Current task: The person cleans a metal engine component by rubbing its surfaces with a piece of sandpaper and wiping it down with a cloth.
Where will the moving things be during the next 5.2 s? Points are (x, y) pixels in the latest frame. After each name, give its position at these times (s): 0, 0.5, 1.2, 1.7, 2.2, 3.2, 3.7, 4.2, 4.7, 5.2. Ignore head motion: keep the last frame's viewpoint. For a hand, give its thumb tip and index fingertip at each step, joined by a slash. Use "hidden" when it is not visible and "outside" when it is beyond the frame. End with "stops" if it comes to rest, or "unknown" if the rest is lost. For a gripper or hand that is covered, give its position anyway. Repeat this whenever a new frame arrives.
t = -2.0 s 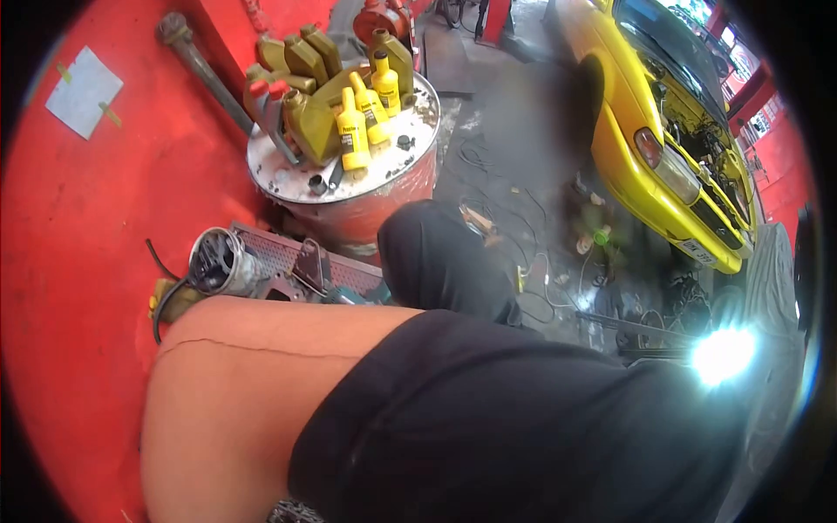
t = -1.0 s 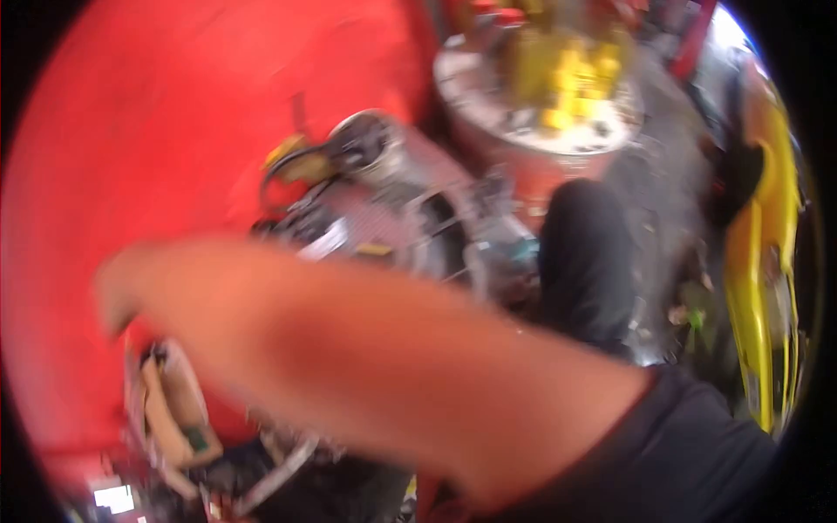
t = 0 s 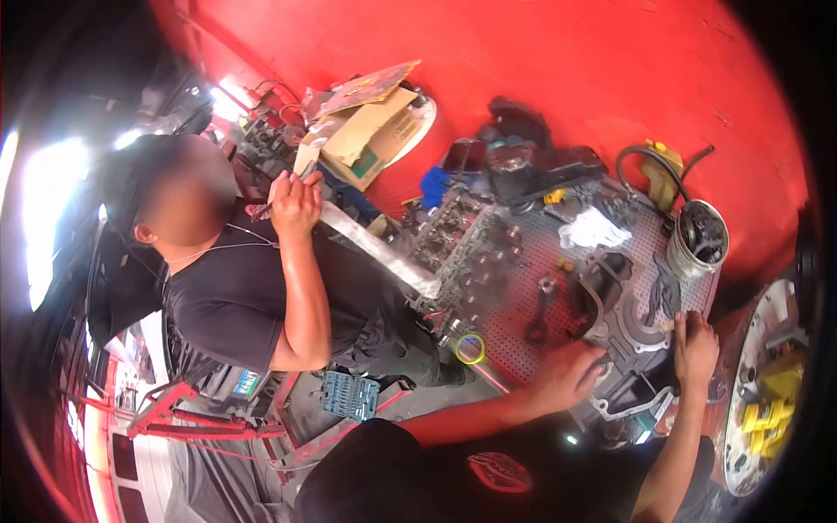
small dark piece of sandpaper: (600, 360) (603, 358) (598, 366) (574, 250) (577, 254) (585, 257) (599, 242) (578, 257) (600, 240) (580, 253)
left hand: (596, 370)/(600, 350) (598, 369)/(601, 348) (593, 370)/(596, 352) (575, 249)/(573, 244) (585, 256)/(574, 236) (591, 251)/(588, 251) (597, 247)/(591, 242) (583, 256)/(575, 248) (597, 245)/(591, 243) (588, 251)/(582, 252)
right hand: (680, 317)/(690, 321) (683, 326)/(690, 315) (694, 331)/(697, 327) (696, 323)/(707, 315) (691, 324)/(699, 322) (689, 317)/(692, 330) stops

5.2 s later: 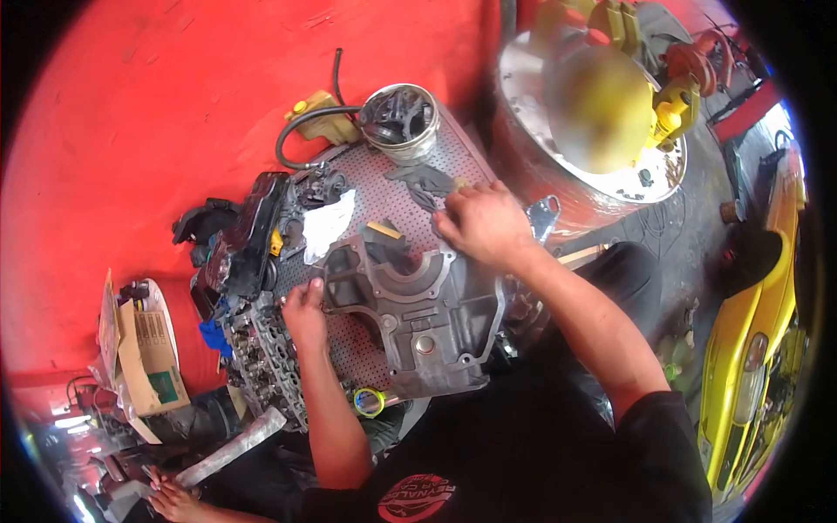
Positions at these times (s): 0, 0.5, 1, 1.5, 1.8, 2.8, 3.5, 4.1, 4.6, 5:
small dark piece of sandpaper: (314, 284) (312, 262) (313, 284) (304, 272) (319, 247) (324, 246) (315, 291) (313, 287) (306, 263) (308, 277)
left hand: (315, 276)/(316, 280) (313, 268)/(308, 266) (314, 276)/(309, 276) (305, 271)/(298, 269) (320, 254)/(311, 247) (321, 255)/(317, 256) (316, 291)/(309, 288) (314, 284)/(313, 293) (305, 270)/(299, 279) (311, 281)/(307, 287)

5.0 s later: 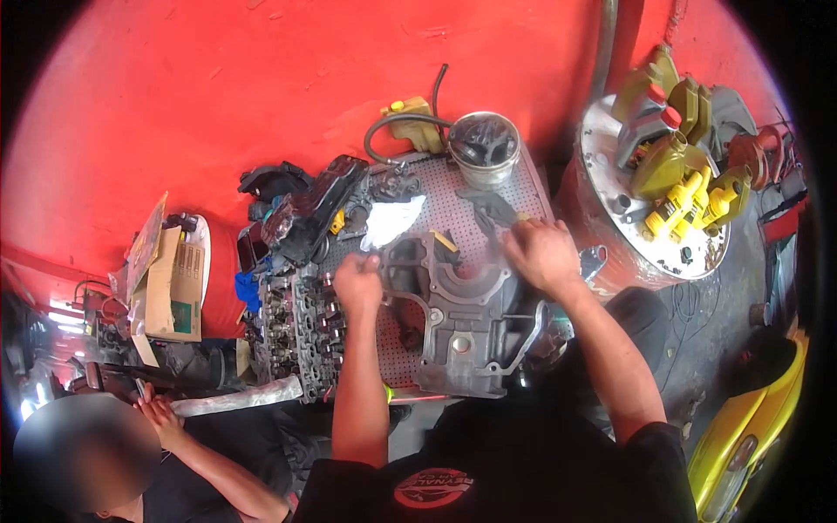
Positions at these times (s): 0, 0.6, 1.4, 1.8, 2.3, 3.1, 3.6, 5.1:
small dark piece of sandpaper: (371, 258) (373, 249) (375, 251) (376, 246) (374, 258) (370, 264) hidden (449, 352)
left hand: (374, 262)/(368, 266) (377, 256)/(370, 259) (378, 251)/(369, 259) (378, 254)/(371, 261) (378, 258)/(373, 264) (369, 264)/(368, 271) (380, 247)/(372, 253) (456, 357)/(442, 357)
right hand: (509, 238)/(522, 239) (508, 240)/(524, 242) (507, 238)/(524, 240) (504, 238)/(522, 242) (508, 237)/(524, 239) (506, 237)/(520, 236) (504, 238)/(517, 236) (506, 246)/(506, 231)

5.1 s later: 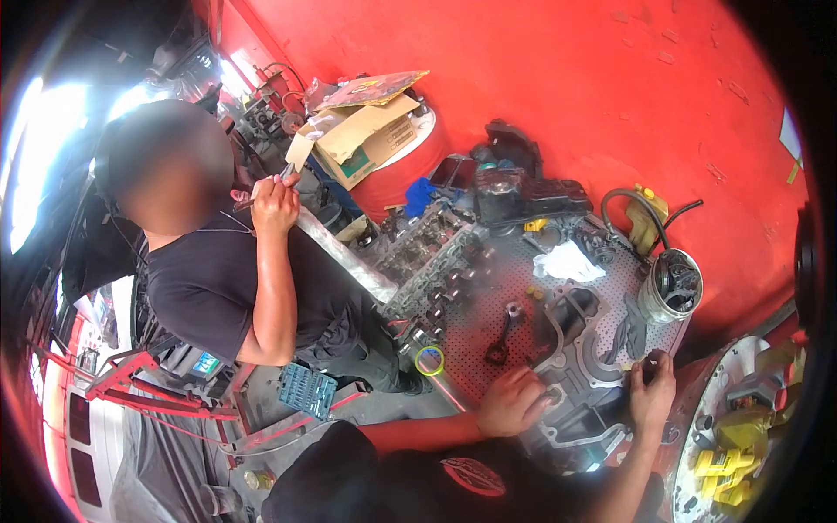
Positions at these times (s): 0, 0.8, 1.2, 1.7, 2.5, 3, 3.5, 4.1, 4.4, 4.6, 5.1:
small dark piece of sandpaper: (547, 394) (549, 392) (547, 394) (549, 393) (544, 393) (526, 343) (505, 340) (542, 394) (539, 381) (548, 300) (554, 294)
left hand: (546, 402)/(540, 392) (548, 402)/(542, 392) (546, 401)/(541, 391) (548, 402)/(541, 392) (548, 395)/(540, 385) (524, 347)/(522, 331) (503, 342)/(507, 335) (534, 405)/(550, 394) (534, 386)/(544, 371) (543, 309)/(546, 304) (550, 293)/(555, 285)
right hand: (642, 367)/(650, 358) (641, 376)/(646, 367) (645, 377)/(646, 369) (644, 376)/(646, 369) (643, 372)/(647, 366) (638, 376)/(643, 374) (662, 372)/(666, 365) (634, 377)/(645, 359) (683, 368)/(699, 367) (674, 366)/(682, 374) (673, 364)/(681, 374)

